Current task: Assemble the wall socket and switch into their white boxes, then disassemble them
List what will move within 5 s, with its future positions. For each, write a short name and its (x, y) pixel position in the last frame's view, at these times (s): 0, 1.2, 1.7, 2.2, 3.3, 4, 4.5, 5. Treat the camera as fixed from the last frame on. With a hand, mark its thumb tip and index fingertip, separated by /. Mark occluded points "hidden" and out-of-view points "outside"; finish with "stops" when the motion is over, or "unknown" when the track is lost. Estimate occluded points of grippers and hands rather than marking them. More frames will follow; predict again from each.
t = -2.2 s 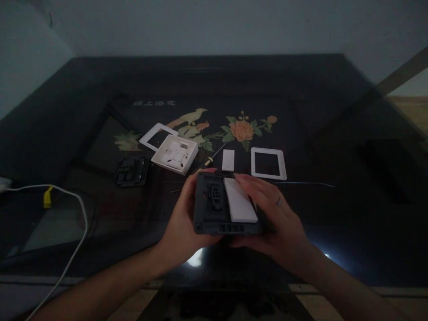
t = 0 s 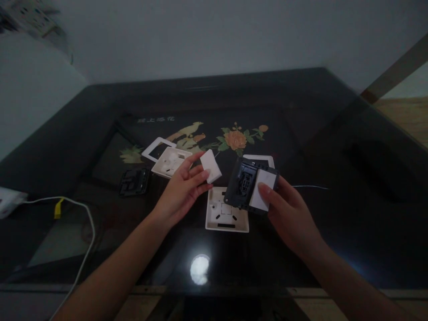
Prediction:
dark gray switch module: (251, 185) (255, 199) (251, 204) (250, 210) (245, 208) (236, 203) (235, 203) (242, 201)
white switch rocker: (263, 190) (262, 209) (262, 214) (265, 223) (257, 221) (246, 209) (243, 209) (251, 205)
white switch rocker: (211, 166) (236, 212) (237, 215) (235, 216) (229, 209) (225, 205) (222, 204) (230, 199)
left hand: (213, 172)/(205, 154) (227, 211)/(227, 212) (227, 212)/(227, 211) (226, 210)/(223, 211) (228, 215)/(221, 187) (230, 212)/(231, 198) (232, 205)/(228, 191) (238, 218)/(235, 184)
right hand: (258, 183)/(255, 175) (251, 207)/(249, 188) (251, 212)/(247, 192) (251, 220)/(246, 197) (245, 221)/(241, 199) (235, 219)/(236, 192) (236, 217)/(234, 191) (242, 206)/(247, 185)

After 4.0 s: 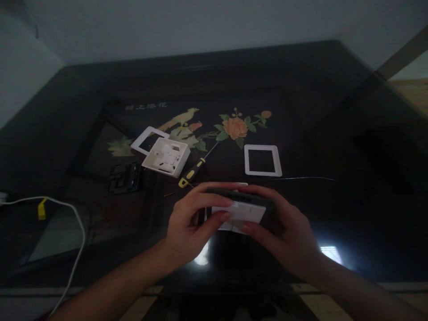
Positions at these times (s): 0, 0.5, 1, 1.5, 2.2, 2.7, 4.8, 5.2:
dark gray switch module: (239, 205) (237, 205) (245, 202) (238, 194) (244, 195) (264, 152) (171, 122) (189, 129)
white switch rocker: (251, 213) (247, 213) (256, 206) (249, 196) (256, 199) (271, 154) hidden hidden
white switch rocker: (227, 211) (223, 209) (232, 202) (226, 193) (239, 199) (260, 147) (167, 121) (183, 128)
white square mounting box: (224, 214) (224, 214) (224, 214) (224, 214) (224, 214) (229, 207) (155, 202) (147, 201)
left hand: (232, 215)/(233, 202) (234, 208)/(230, 191) (241, 220)/(236, 182) (234, 204)/(224, 174) (227, 205)/(235, 171) (218, 203)/(228, 180) (143, 195)/(150, 185) (130, 194)/(140, 186)
right hand: (238, 222)/(238, 192) (239, 220)/(236, 190) (246, 208)/(251, 183) (243, 213)/(259, 163) (240, 211)/(244, 164) (261, 159)/(266, 139) (174, 126)/(176, 114) (187, 135)/(187, 120)

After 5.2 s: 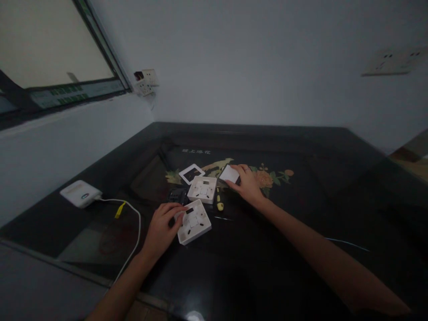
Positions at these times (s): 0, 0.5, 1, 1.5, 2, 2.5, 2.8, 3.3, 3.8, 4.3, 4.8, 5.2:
dark gray switch module: (231, 175) (222, 229) (224, 211) (226, 210) (220, 209) stops
white switch rocker: hidden (227, 228) (230, 210) (231, 212) (226, 208) stops
white switch rocker: (227, 173) (216, 229) (220, 210) (221, 208) (216, 205) stops
left hand: (182, 213)/(187, 209) (176, 209)/(184, 204) (179, 199)/(183, 193) (190, 189)/(192, 182) (186, 188)/(188, 182) (187, 188)/(192, 183) (182, 184)/(186, 179) (272, 264)/(259, 272) (267, 254)/(256, 264) (261, 259)/(257, 266) (259, 257)/(260, 267) (259, 257)/(260, 268)
right hand: (227, 178)/(229, 168) (223, 244)/(216, 215) (225, 220)/(221, 191) (229, 214)/(222, 198) (222, 202)/(220, 191) (221, 189)/(221, 181) (229, 187)/(228, 181) (275, 235)/(257, 226) (264, 247)/(254, 228) (259, 252)/(249, 234) (257, 248)/(246, 233) (257, 247)/(246, 233)

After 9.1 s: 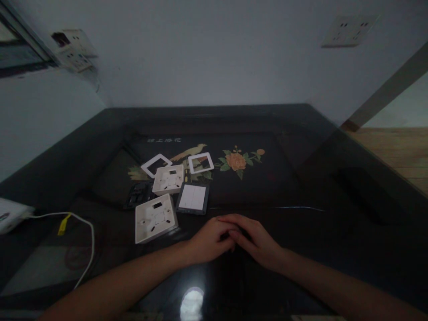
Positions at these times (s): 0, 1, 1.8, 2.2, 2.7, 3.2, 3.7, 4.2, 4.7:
dark gray switch module: (193, 198) (193, 198) (193, 200) (193, 199) (207, 203) (251, 217) (265, 223) (264, 225) (283, 195)
white switch rocker: (199, 197) (199, 197) (199, 199) (199, 199) (212, 203) (256, 221) (270, 228) (270, 230) (291, 200)
white switch rocker: (187, 196) (187, 196) (187, 196) (188, 197) (202, 198) (246, 211) (260, 218) (260, 219) (281, 191)
white square mounting box: (155, 218) (155, 218) (155, 218) (150, 220) (167, 224) (213, 236) (227, 244) stops
white square mounting box: (169, 178) (169, 178) (168, 179) (169, 179) (184, 181) (227, 188) (239, 194) stops
white square cover frame: (201, 162) (201, 162) (200, 162) (200, 163) (215, 165) (256, 175) (269, 181) stops
white square cover frame: (156, 166) (156, 166) (154, 165) (156, 164) (169, 163) (206, 167) (214, 172) stops
black socket module: (138, 195) (138, 195) hidden hidden hidden hidden hidden (212, 203) (210, 203)
yellow and black screwdriver: (187, 176) (187, 176) hidden hidden hidden hidden (257, 190) stops
left hand: (232, 240)/(234, 250) (233, 238)/(236, 248) (157, 194)/(159, 175) (161, 193)/(163, 176) (176, 192)/(178, 178) (216, 200)/(218, 184) (215, 199)/(218, 184) (202, 202)/(210, 196) (205, 207)/(211, 195)
right hand: (229, 234)/(218, 221) (228, 232)/(217, 222) (187, 201)/(181, 172) (186, 193)/(180, 174) (199, 198)/(195, 179) (242, 211)/(236, 187) (260, 211)/(252, 190) (263, 240)/(264, 206) (279, 207)/(278, 176)

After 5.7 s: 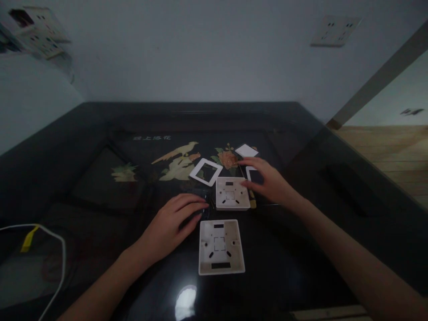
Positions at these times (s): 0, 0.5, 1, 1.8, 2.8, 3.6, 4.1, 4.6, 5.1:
white square mounting box: (221, 247) (220, 247) (220, 245) (220, 245) (226, 249) (234, 239) (222, 236) (226, 248) (229, 228)
white square mounting box: (232, 193) (234, 191) (293, 205) (282, 204) stops
left hand: (199, 214)/(209, 207) (206, 224)/(211, 220) (204, 220)/(211, 220) (203, 229)/(195, 231) (209, 247)/(202, 250) (212, 232)/(214, 219) (211, 230)/(213, 209) (212, 235)/(218, 217) (210, 222)/(212, 204)
right hand: (240, 183)/(237, 163) (242, 206)/(233, 177) (295, 219)/(296, 191) (276, 192)/(269, 191) (238, 226)/(234, 226) (247, 217)/(244, 221) (246, 229)/(243, 235) (239, 234)/(232, 216) (245, 221)/(241, 207)

